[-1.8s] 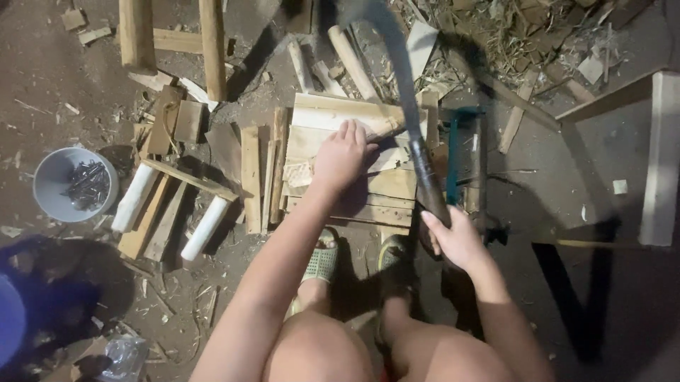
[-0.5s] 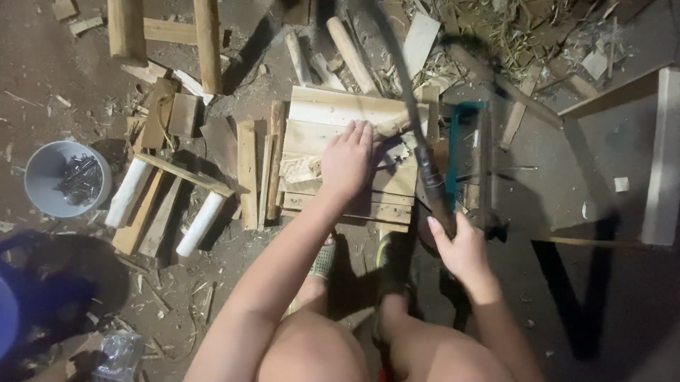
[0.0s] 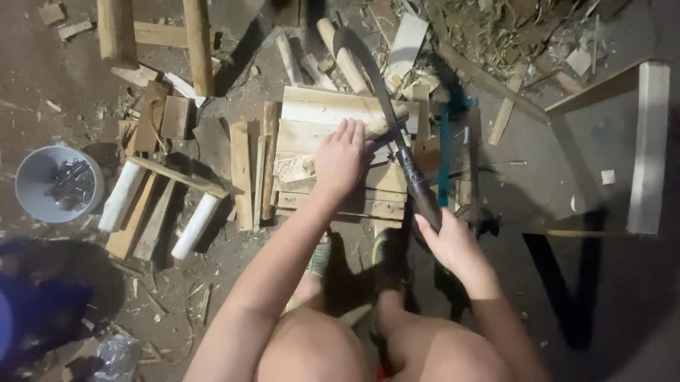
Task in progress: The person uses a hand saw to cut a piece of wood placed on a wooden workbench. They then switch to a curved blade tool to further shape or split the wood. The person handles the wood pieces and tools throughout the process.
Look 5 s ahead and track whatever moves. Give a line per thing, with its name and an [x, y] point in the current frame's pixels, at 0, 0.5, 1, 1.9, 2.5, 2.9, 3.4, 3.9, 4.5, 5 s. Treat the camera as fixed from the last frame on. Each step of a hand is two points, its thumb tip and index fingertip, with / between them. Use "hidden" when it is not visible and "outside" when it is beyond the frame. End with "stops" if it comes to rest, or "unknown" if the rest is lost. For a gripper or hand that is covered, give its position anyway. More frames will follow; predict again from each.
curved billhook with long dark handle: [405, 157] [406, 152] [405, 154] [425, 150] [404, 155] [457, 150] [491, 213] [505, 223] [521, 230] [527, 233]
round wooden stick: [363, 132] [362, 130] [359, 135] [366, 132] [365, 134] [367, 128] [353, 128] [354, 127] [355, 123] [344, 130]
left hand: [373, 143]/[361, 123] [374, 145]/[361, 124] [372, 145]/[361, 124] [372, 145]/[360, 125] [372, 145]/[361, 125] [372, 147]/[359, 124] [375, 144]/[366, 116] [381, 129]/[381, 115] [377, 137]/[374, 119] [360, 123]/[371, 109]
right hand: [412, 219]/[431, 220] [416, 218]/[432, 221] [422, 214]/[431, 227] [420, 209]/[439, 207] [415, 218]/[436, 222] [434, 212]/[431, 232] [470, 263]/[471, 277] [483, 272]/[491, 278] [503, 279]/[517, 280] [484, 271]/[495, 265]

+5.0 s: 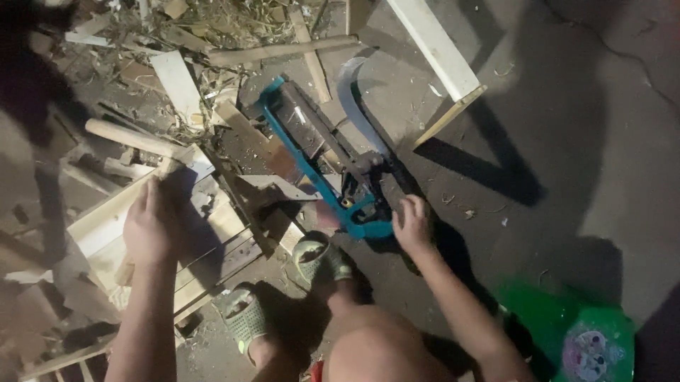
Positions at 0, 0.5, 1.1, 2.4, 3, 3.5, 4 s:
curved billhook with long dark handle: [391, 161] [370, 150] stops
round wooden stick: [149, 218] [147, 217] [137, 226] [19, 324] [43, 301] [89, 269] [60, 357]
paintbrush with yellow handle: [305, 180] [305, 180] [321, 185] [230, 147] [249, 147] [287, 172] [351, 162]
teal hacksaw: [313, 170] [321, 167] [332, 163] stops
left hand: [162, 198]/[156, 181] [170, 193]/[167, 178] [172, 192]/[126, 171] [53, 333]/[61, 320] [77, 318]/[83, 303] [121, 286]/[95, 275] [92, 352]/[109, 359]
right hand: [394, 214]/[400, 201] [379, 232]/[372, 213] [355, 200]/[347, 183] [226, 136]/[243, 140] [247, 133]/[261, 136] [311, 169]/[302, 161] [382, 158]/[379, 150]

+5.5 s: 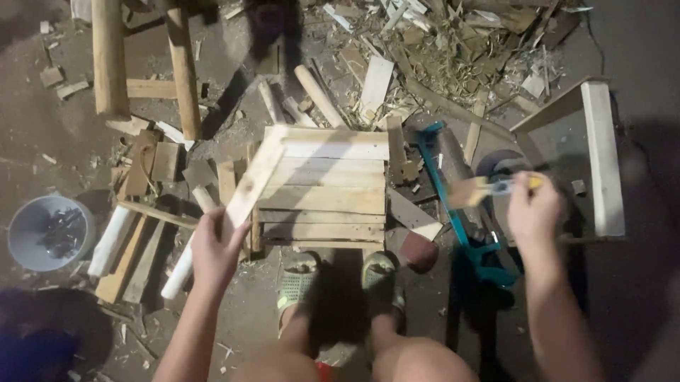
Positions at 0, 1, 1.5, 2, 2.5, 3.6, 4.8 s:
curved billhook with long dark handle: [493, 223] [493, 223] [493, 223] [493, 223] [493, 223] [493, 223] [578, 290]
flat pale wooden slat with a knot: [252, 186] [279, 183] [277, 185] [279, 182] [279, 182] [327, 172] [317, 171]
paintbrush with yellow handle: [493, 188] [424, 160] [409, 139] [422, 149] [471, 141] [417, 226] [417, 226]
left hand: [251, 225]/[225, 212] [267, 226]/[245, 209] [263, 226]/[245, 213] [267, 227]/[253, 214] [265, 221]/[270, 228] [300, 185]/[300, 190] [306, 178]/[301, 182]
right hand: [519, 176]/[522, 178] [468, 149]/[460, 160] [445, 148]/[437, 136] [449, 148]/[444, 150] [500, 158]/[495, 163] [478, 293]/[482, 300] [621, 359]/[644, 354]

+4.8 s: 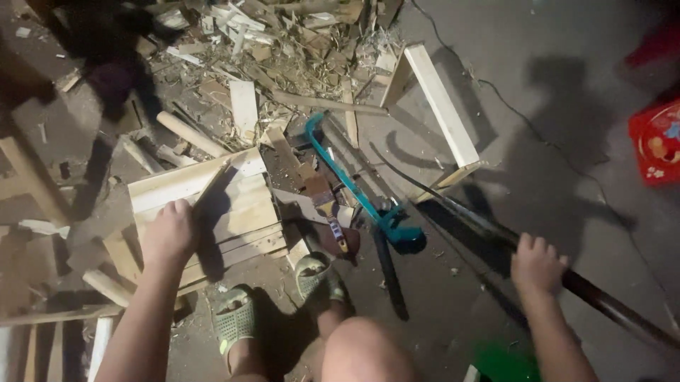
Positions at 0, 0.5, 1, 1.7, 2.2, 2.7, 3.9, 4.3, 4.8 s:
curved billhook with long dark handle: [467, 215] [355, 214] [271, 194] [275, 194] [291, 163] [275, 184] [269, 187] [263, 178] [266, 181]
flat pale wooden slat with a knot: [195, 204] [206, 197] [180, 197] [202, 187] stops
left hand: [185, 214]/[184, 220] [190, 214]/[194, 209] [191, 201]/[176, 213] [195, 199]/[195, 198] [196, 200]/[195, 198] [201, 194]/[201, 192] stops
right hand: [515, 256]/[526, 244] [376, 280]/[372, 276] [305, 261]/[304, 259] [307, 248]/[308, 244] [307, 215]/[313, 227] [302, 218]/[315, 236] [287, 213]/[301, 242] [297, 208]/[293, 239] [289, 219]/[305, 233]

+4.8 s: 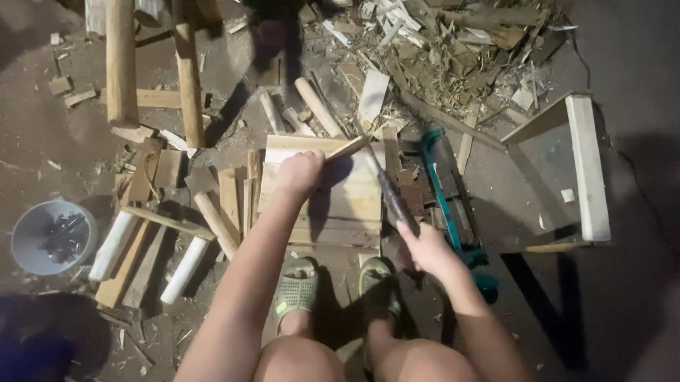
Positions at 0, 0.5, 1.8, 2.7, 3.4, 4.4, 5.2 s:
curved billhook with long dark handle: [382, 178] [384, 177] [387, 177] [404, 161] [386, 180] [396, 173] [383, 181]

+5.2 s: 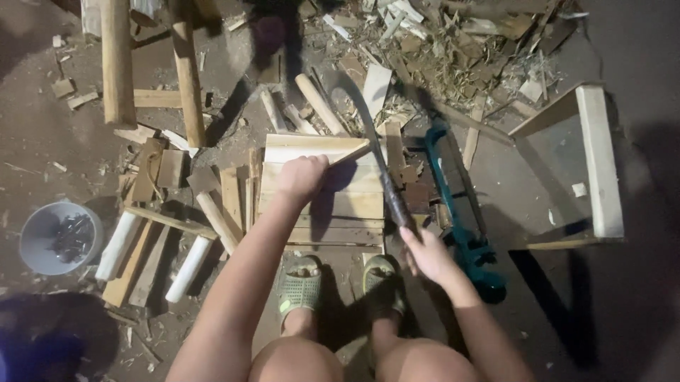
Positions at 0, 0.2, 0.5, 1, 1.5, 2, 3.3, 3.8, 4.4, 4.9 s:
curved billhook with long dark handle: [387, 180] [409, 163] [387, 180] [390, 183] [424, 166] [389, 180] [394, 177] [387, 183] stops
right hand: [400, 227]/[403, 249] [414, 220]/[418, 233] [401, 226]/[406, 246] [409, 225]/[410, 250] [418, 218]/[418, 230] [400, 229]/[407, 242] [428, 221]/[436, 235] [409, 233]/[421, 243] [403, 230]/[413, 247] [411, 228]/[415, 250]

